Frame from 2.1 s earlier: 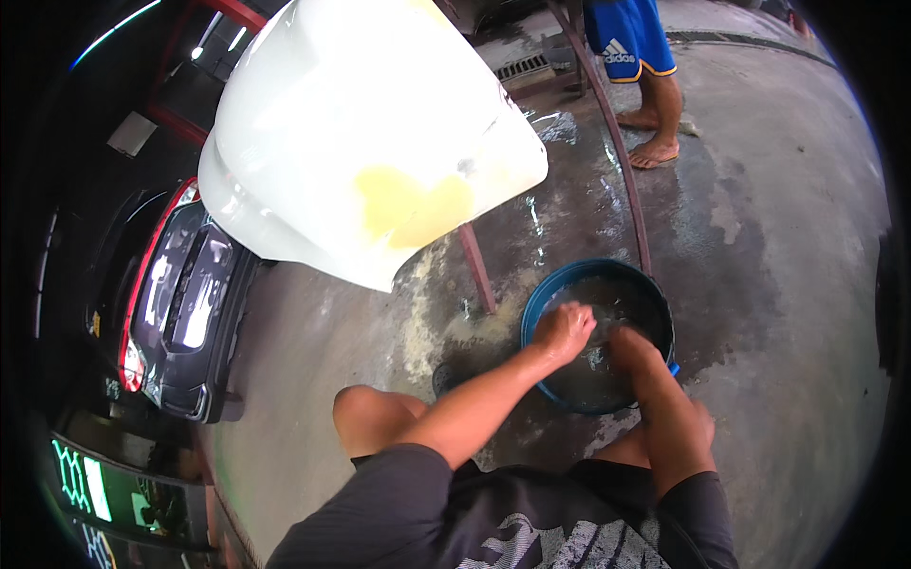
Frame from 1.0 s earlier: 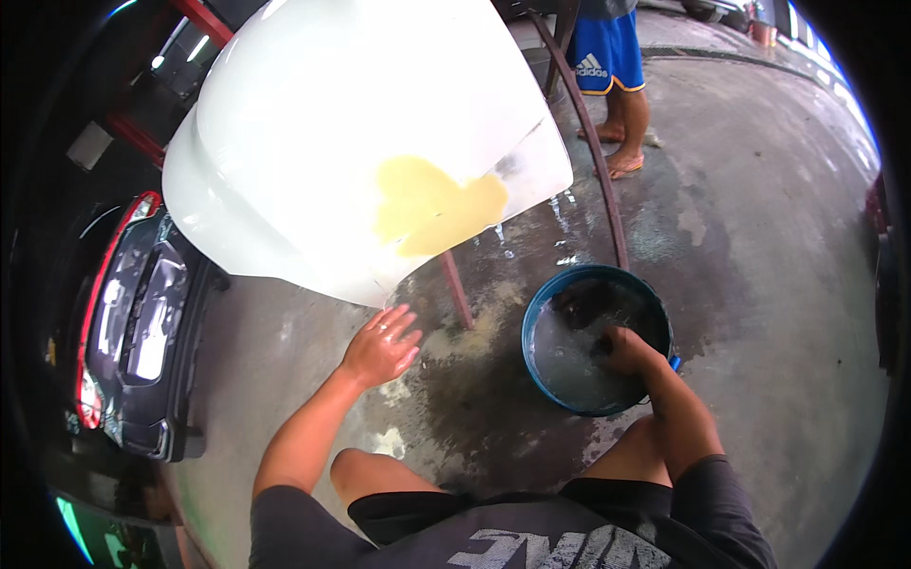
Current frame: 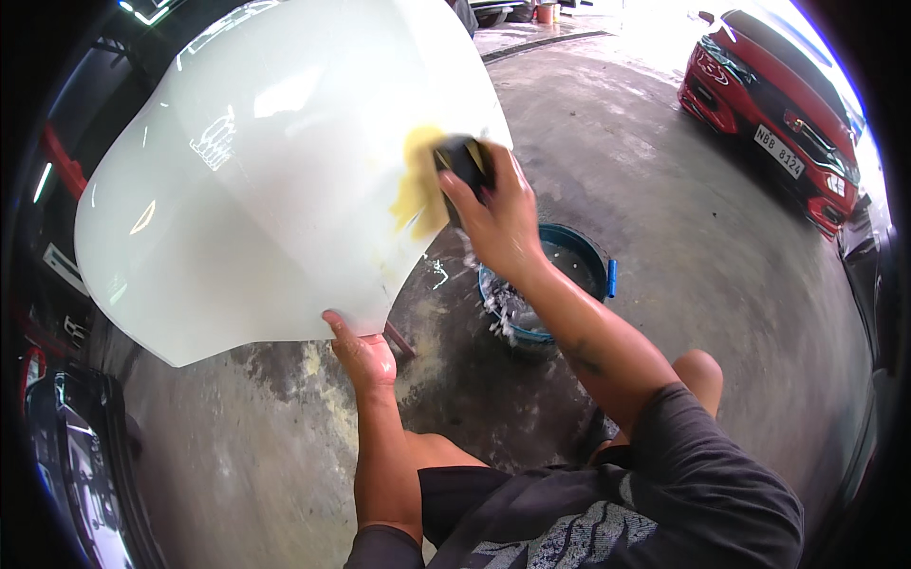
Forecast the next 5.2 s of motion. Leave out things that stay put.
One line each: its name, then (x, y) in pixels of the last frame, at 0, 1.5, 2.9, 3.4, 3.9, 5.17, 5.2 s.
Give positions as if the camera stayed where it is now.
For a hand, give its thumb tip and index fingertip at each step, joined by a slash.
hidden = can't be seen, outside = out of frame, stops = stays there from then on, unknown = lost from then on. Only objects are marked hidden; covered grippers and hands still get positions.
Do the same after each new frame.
black and yellow sanding block: (463, 171) (394, 143) (422, 216) (442, 188) (453, 195) (408, 257) (419, 224)
right hand: (449, 181)/(475, 151) (374, 157)/(402, 115) (405, 236)/(428, 199) (416, 219)/(440, 185) (429, 227)/(449, 194) (412, 234)/(429, 200) (417, 219)/(435, 185)

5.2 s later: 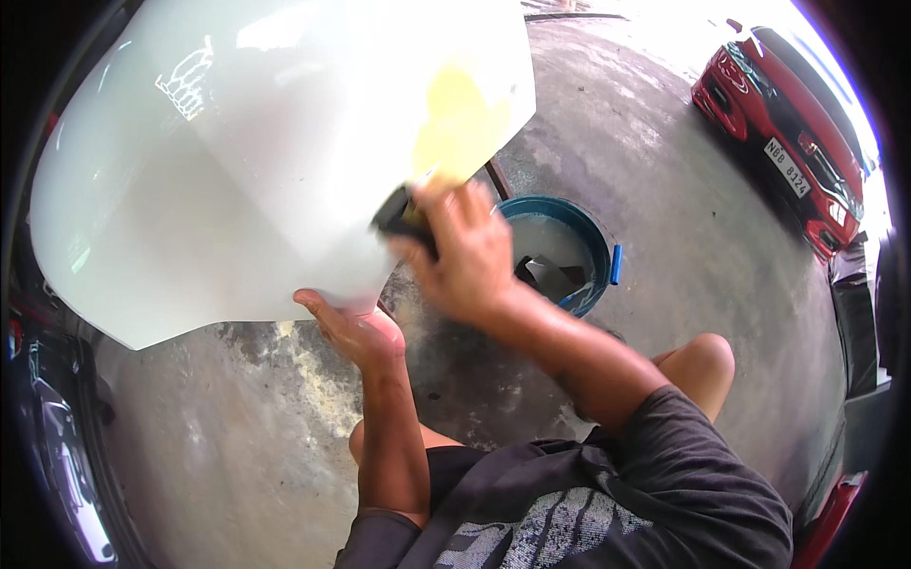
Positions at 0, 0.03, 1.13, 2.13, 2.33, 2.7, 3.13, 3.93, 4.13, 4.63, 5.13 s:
black and yellow sanding block: (407, 220) (425, 181) (536, 220) (524, 238) (524, 233) (540, 230) (530, 235) (479, 40) (475, 81) (454, 99) (482, 52)
left hand: (292, 300)/(302, 258) (292, 300)/(301, 257) (466, 290)/(458, 285) (398, 231)/(416, 134) (386, 251)/(404, 158) (463, 183)/(454, 87) (442, 255)/(417, 187) (449, 166)/(432, 130) (441, 166)/(425, 131) (442, 170)/(430, 134) (441, 172)/(437, 141)
right hand: (415, 193)/(442, 153) (423, 174)/(452, 136) (530, 223)/(543, 215) (517, 241)/(526, 229) (519, 240)/(529, 227) (532, 239)/(550, 227) (528, 245)/(540, 226) (461, 80)/(492, 26) (463, 94)/(489, 46) (442, 101)/(477, 60) (452, 74)/(491, 50)

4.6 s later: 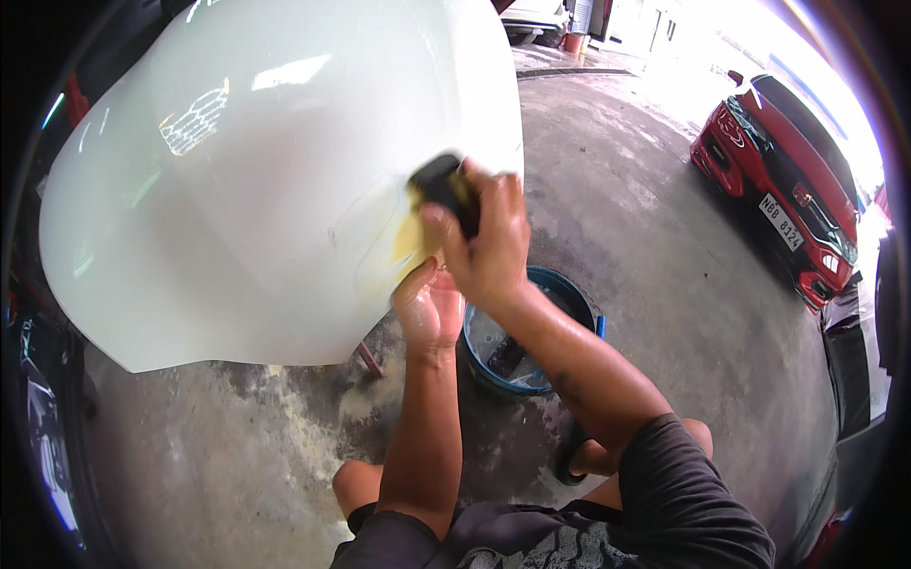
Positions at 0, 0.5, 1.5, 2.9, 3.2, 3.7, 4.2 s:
black and yellow sanding block: (448, 192) (479, 144) (445, 186) (428, 228) (434, 213) (438, 190) (434, 185)
right hand: (437, 194)/(474, 153) (448, 167)/(489, 141) (430, 189)/(474, 157) (412, 216)/(453, 180) (423, 217)/(456, 173) (417, 214)/(451, 173) (420, 211)/(450, 157)

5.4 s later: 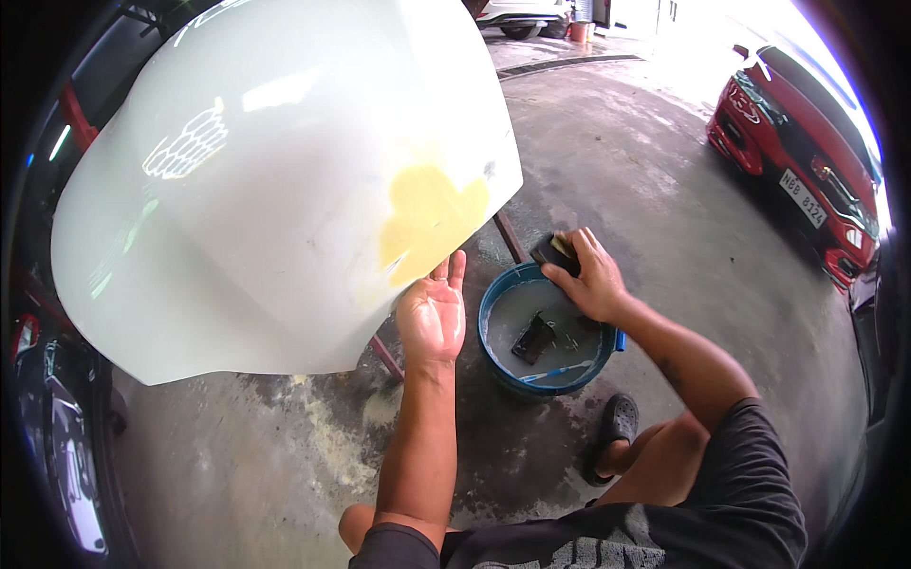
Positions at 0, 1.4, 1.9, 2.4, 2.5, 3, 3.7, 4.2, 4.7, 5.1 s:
black and yellow sanding block: (558, 255) hidden hidden hidden hidden hidden (550, 281) (536, 168) (512, 192) (475, 214)
left hand: (442, 278)/(419, 235) (383, 297)/(376, 214) (413, 243)/(358, 157) (428, 320)/(390, 255) (425, 324)/(395, 259) (472, 259)/(491, 172) (345, 423)/(323, 389) (282, 361)/(310, 311) (277, 366)/(303, 308) (275, 366)/(302, 308)
right hand: (547, 273)/(556, 242) (551, 326)/(554, 313) (552, 331)/(555, 320) (552, 326)/(553, 314) (551, 326)/(552, 315) (553, 332)/(552, 317) (546, 294)/(552, 266) (529, 160)/(550, 156) (492, 189)/(517, 177) (475, 196)/(506, 177)

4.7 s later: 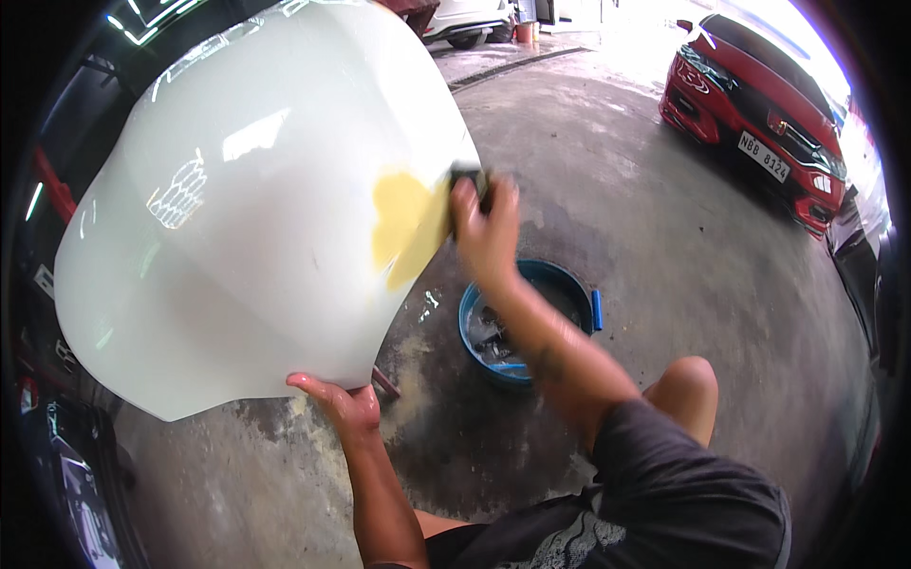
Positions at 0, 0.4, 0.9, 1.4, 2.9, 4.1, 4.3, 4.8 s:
black and yellow sanding block: (468, 196) (439, 222) (454, 182) (465, 185) (417, 284) (422, 259) (434, 245) (390, 329)
right hand: (451, 196)/(472, 183) (435, 205)/(461, 184) (435, 195)/(459, 173) (454, 188)/(476, 172) (392, 294)/(419, 275) (400, 267)/(426, 252) (415, 244)/(439, 240) (392, 290)/(419, 275)

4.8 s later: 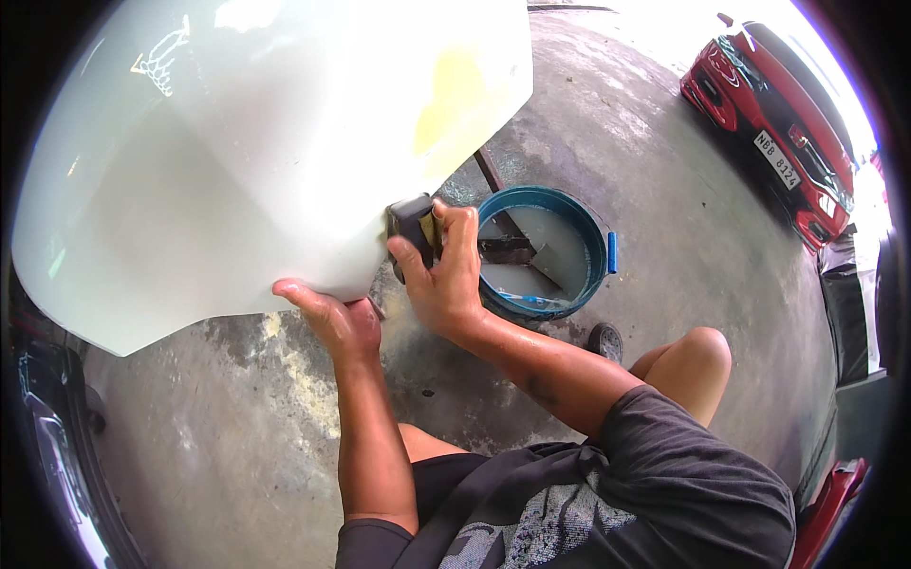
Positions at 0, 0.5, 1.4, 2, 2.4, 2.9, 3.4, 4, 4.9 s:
black and yellow sanding block: (414, 233) (508, 111) (444, 204) (529, 170) (511, 174) (511, 178) (511, 190) stops
left hand: (266, 296)/(292, 232) (268, 300)/(291, 235) (268, 298)/(284, 236) (435, 315)/(412, 273) (462, 194)/(482, 101) (433, 226)/(460, 123) (361, 306)/(363, 227) (385, 230)/(383, 133) (426, 116)/outside
right hand: (424, 186)/(459, 173) (492, 103)/(516, 112) (441, 185)/(472, 169) (548, 156)/(534, 139) (529, 157)/(512, 142) (530, 160)/(513, 146) (529, 172)/(512, 159) stops

